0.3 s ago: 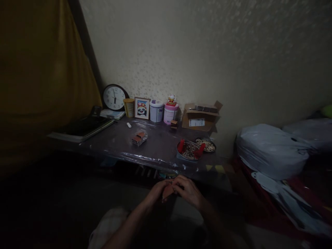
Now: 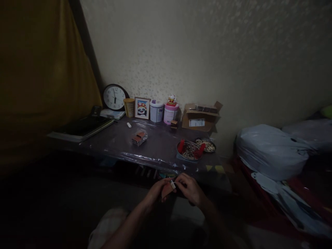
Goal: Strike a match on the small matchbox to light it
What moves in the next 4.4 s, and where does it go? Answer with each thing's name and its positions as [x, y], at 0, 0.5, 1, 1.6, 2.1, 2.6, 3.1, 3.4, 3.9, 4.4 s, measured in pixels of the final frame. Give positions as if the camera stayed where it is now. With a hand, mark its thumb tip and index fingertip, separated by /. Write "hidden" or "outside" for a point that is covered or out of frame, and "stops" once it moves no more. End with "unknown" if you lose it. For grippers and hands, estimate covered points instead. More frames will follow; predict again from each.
small reddish-brown matchbox: [168, 190] [169, 192] [169, 188] [165, 181] [166, 182] [169, 178] stops
left hand: [168, 181]/[174, 179] [170, 183]/[176, 183] [168, 179]/[175, 178] [162, 174]/[168, 172] [163, 174]/[166, 177] [166, 173]/[169, 171] [169, 179]/[170, 171] stops
right hand: [177, 182]/[176, 185] [175, 184]/[172, 186] [180, 175]/[180, 176] [170, 185]/[170, 177] [166, 188]/[167, 177] [172, 181]/[172, 175] [173, 180]/[173, 174] [173, 180]/[173, 174] [182, 173]/[180, 169] [184, 171]/[181, 169]

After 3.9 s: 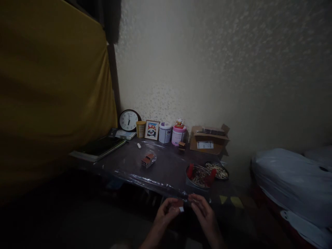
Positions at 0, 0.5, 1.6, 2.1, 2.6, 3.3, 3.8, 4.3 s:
small reddish-brown matchbox: [178, 205] [178, 206] [179, 206] [177, 211] [183, 207] [169, 225] [164, 221] [162, 218]
wooden matchstick: [188, 201] [189, 201] [184, 200] [189, 208] [197, 203] [212, 185] [208, 180] [203, 173]
left hand: [178, 209]/[178, 202] [177, 208]/[178, 202] [178, 206]/[178, 202] [176, 210]/[177, 209] [183, 205]/[184, 204] [168, 220]/[172, 216] [163, 217]/[164, 216] [161, 214]/[162, 213]
right hand: [192, 203]/[190, 198] [194, 201]/[191, 198] [188, 204]/[184, 203] [196, 212]/[192, 210] [203, 211]/[198, 207] [219, 189]/[215, 190] [213, 183]/[211, 181] [207, 178]/[207, 178]

